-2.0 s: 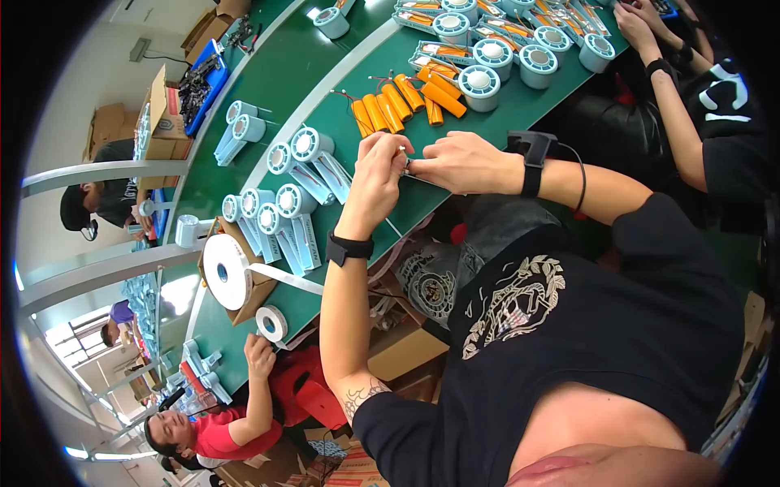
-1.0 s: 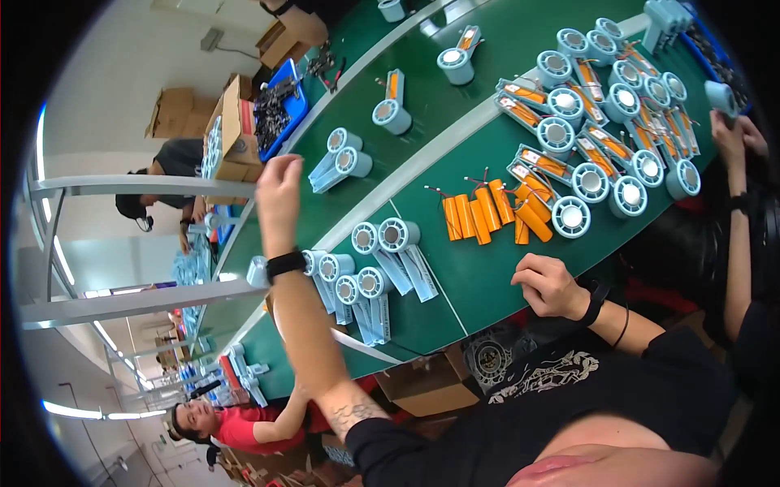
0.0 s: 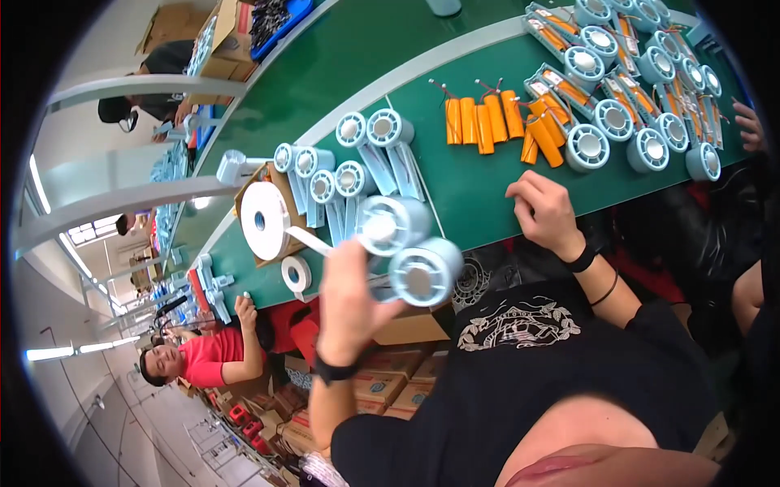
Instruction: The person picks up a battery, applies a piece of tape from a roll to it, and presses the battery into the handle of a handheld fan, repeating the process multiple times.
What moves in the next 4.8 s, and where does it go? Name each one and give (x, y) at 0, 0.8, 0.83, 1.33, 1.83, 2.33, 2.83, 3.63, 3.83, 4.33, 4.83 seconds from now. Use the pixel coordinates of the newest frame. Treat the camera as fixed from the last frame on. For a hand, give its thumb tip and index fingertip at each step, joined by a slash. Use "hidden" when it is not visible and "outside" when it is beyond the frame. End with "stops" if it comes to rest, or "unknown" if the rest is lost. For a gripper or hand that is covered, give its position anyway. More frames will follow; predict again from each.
large white tape roll: (263, 220) (263, 220) (263, 220) (240, 241) (253, 270) (290, 258) (297, 258) (309, 241) (302, 244) (296, 250) (253, 211)
orange battery: hidden hidden hidden hidden hidden hidden (471, 66) (465, 37) (379, 131) (318, 196) (448, 68)
light blue handheld fan: (414, 276) (428, 229) (427, 231) (415, 256) (423, 246) stops
light blue handheld fan: (385, 228) (404, 214) stops
left hand: (402, 276)/(371, 227) (352, 235)/(322, 202) (329, 232)/(297, 204) (294, 254)/(251, 242) (334, 286)/(254, 268) (362, 278)/(283, 260) (362, 277)/(282, 250) (374, 265)/(292, 227) (371, 263)/(285, 229) (368, 244)/(284, 217) (323, 203)/(306, 180)
right hand: (522, 196)/(516, 194) (453, 248)/(439, 203) (451, 248)/(437, 204) (439, 255)/(425, 230) (428, 222)/(427, 207) (447, 108)/(457, 93) (464, 77)/(474, 70) (454, 49)/(435, 31) (373, 159)/(334, 114) (299, 204)/(294, 167) (412, 56)/(410, 40)

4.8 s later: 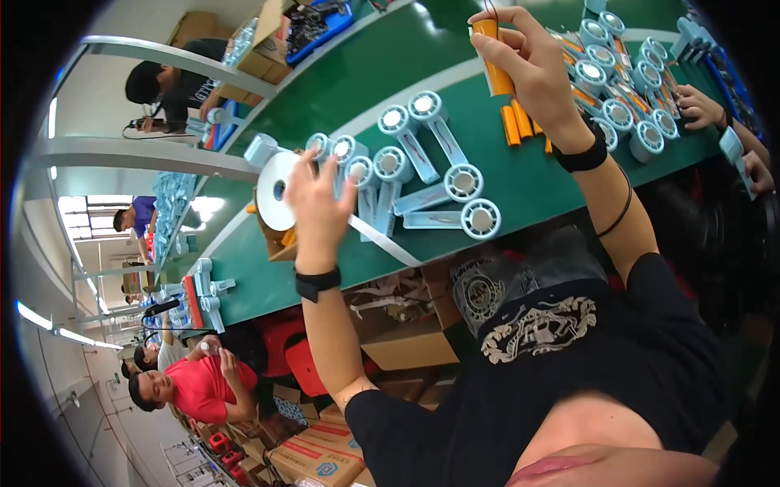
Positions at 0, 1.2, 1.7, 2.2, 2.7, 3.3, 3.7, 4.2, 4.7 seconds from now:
light blue handheld fan: (434, 121) (465, 129) (459, 129) (457, 126) (454, 105) (382, 54) (396, 52) stops
orange battery: (494, 57) (518, 93) (479, 120) (470, 131) (468, 109) (394, 38) (410, 36) stops
left hand: (356, 186)/(342, 160) (448, 132)/(467, 120) (454, 122)/(452, 117) (455, 125)/(454, 115) (433, 116)/(451, 87) (380, 68)/(371, 47) (287, 220)/(275, 191) (304, 236)/(285, 200) (295, 236)/(286, 196)
right hand: (477, 36)/(473, 27) (515, 76)/(501, 65) (481, 121)/(479, 102) (474, 137)/(470, 130) (474, 112)/(469, 92) (454, 129)/(445, 125) (459, 123)/(447, 118) (481, 139)/(452, 133) (468, 92)/(454, 79)

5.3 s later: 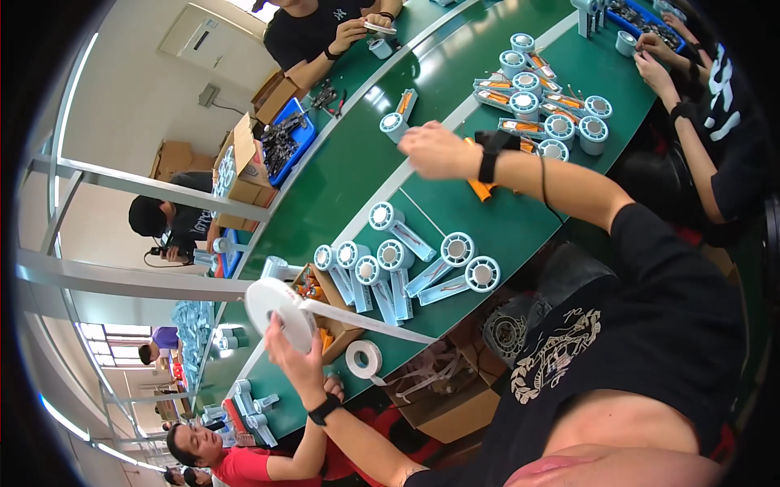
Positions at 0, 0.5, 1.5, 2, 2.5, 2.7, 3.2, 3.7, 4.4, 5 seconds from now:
large white tape roll: (280, 317) (263, 366) (359, 297) (368, 291) (315, 315) stops
light blue handheld fan: (395, 225) (395, 225) (395, 225) (395, 225) (395, 225) (400, 222) (421, 212) (419, 220) (414, 218) (355, 160)
orange battery: hidden (470, 189) (400, 244) (396, 128) (482, 144) (519, 126) (469, 165) (432, 208) (389, 171) (360, 148)
left hand: (319, 338)/(281, 313) (334, 372)/(249, 362) (413, 309)/(346, 272) (402, 287)/(333, 267) (367, 255)/(372, 231) (378, 238)/(394, 219) (412, 227)/(416, 217) (417, 213)/(414, 205) (414, 235)/(412, 214) (346, 184)/(337, 170)
right hand: (414, 168)/(406, 159) (448, 325)/(438, 321) (389, 240)/(369, 225) (390, 112)/(389, 101) (476, 134)/(455, 117) (509, 118)/(485, 101) (464, 148)/(447, 149) (440, 212)/(425, 194) (431, 225)/(420, 218) (460, 190)/(449, 181)

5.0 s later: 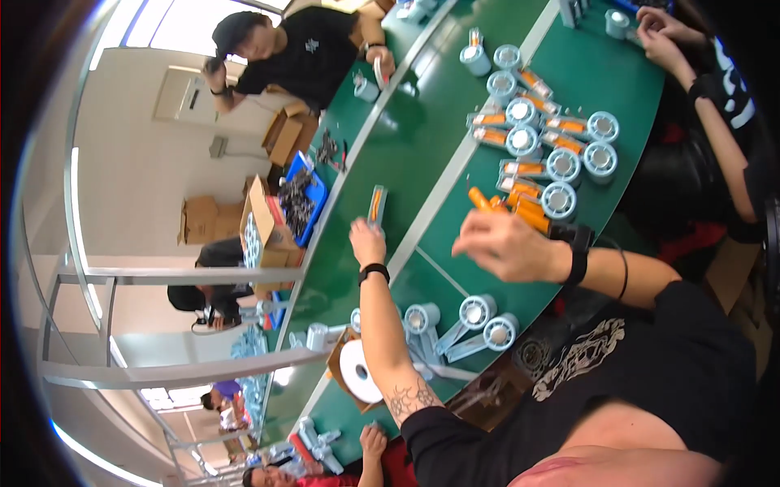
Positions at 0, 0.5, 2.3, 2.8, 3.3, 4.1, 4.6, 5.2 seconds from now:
large white tape roll: (360, 370) (358, 360) hidden outside (393, 454) (386, 366) (401, 360) (363, 357)
light blue handheld fan: (374, 217) (412, 157) stops
orange battery: (377, 203) (414, 136) stops
orange battery: hidden hidden hidden hidden (488, 242) (406, 300) (377, 297) (460, 229)
left hand: (373, 231)/(361, 219) (368, 355)/(349, 332) unknown
right hand: (469, 258)/(457, 252) (450, 321)/(438, 327) (387, 454)/(391, 452) (478, 403)/(478, 399) (486, 318)/(490, 311) (417, 291)/(399, 277) (376, 280)/(369, 266) (454, 216)/(447, 204)

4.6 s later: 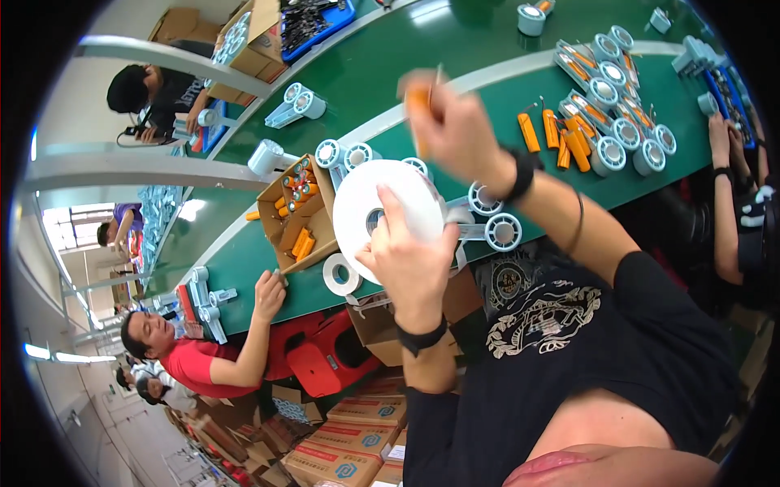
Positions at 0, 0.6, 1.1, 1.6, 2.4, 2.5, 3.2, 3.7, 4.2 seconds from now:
large white tape roll: (388, 220) (331, 199) stops
light blue handheld fan: (491, 231) (491, 231) (470, 169) (488, 181) (539, 186) (540, 186) (541, 181) (585, 161) (359, 72)
light blue handheld fan: (475, 202) (478, 199) (432, 181) (436, 183) (444, 186) stops
orange battery: (420, 118) (584, 103) (602, 109) (621, 132) (609, 160) (598, 172) (603, 173) (608, 175) (369, 55)
left hand: (440, 224)/(366, 190) (455, 249)/(498, 194) (460, 203)/(422, 163) (444, 187)/(490, 174) (504, 203)/(516, 190) (508, 205)/(515, 192) (518, 191)/(515, 188) (525, 187)/(530, 176) (345, 101)/(335, 78)
right hand: (412, 104)/(407, 86) (550, 95)/(543, 80) (560, 105)/(550, 94) (565, 127)/(555, 114) (563, 157)/(546, 154) (559, 172)/(543, 170) (525, 215)/(525, 205) (536, 193)/(533, 176) (557, 204)/(557, 195)

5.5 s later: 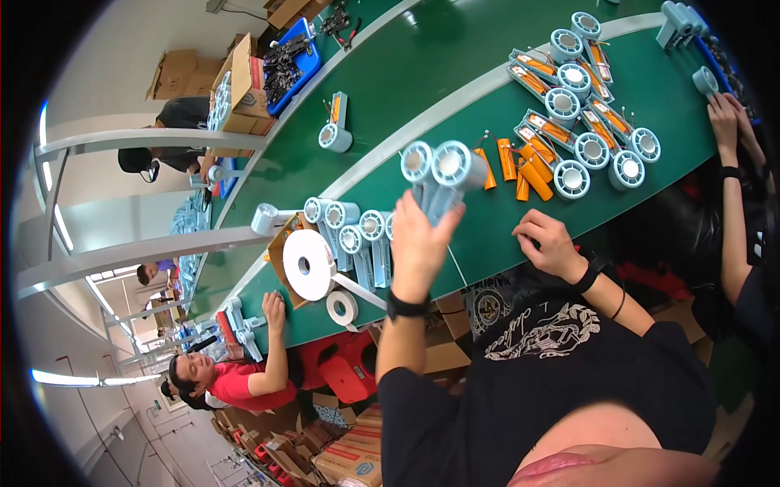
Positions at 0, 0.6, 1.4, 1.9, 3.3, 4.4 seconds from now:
large white tape roll: (307, 264) (305, 264) (283, 324) (301, 317) (378, 281) (321, 278)
light blue handheld fan: (452, 173) (442, 248) (442, 248) (442, 248) (442, 248) (498, 214)
light blue handheld fan: (418, 169) (423, 228) stops
orange battery: (485, 169) (485, 169) (485, 169) (479, 150) (390, 123) (540, 218)
left hand: (459, 210)/(414, 193) (345, 287)/(323, 256) (333, 330)/(264, 323) (376, 319)/(302, 306) (416, 281)/(365, 243) (480, 219)/(491, 211)
right hand: (524, 239)/(520, 236) (519, 230)/(514, 231) (432, 236)/(437, 228) (471, 152)/(468, 127) (379, 114)/(383, 95) (534, 205)/(529, 189)

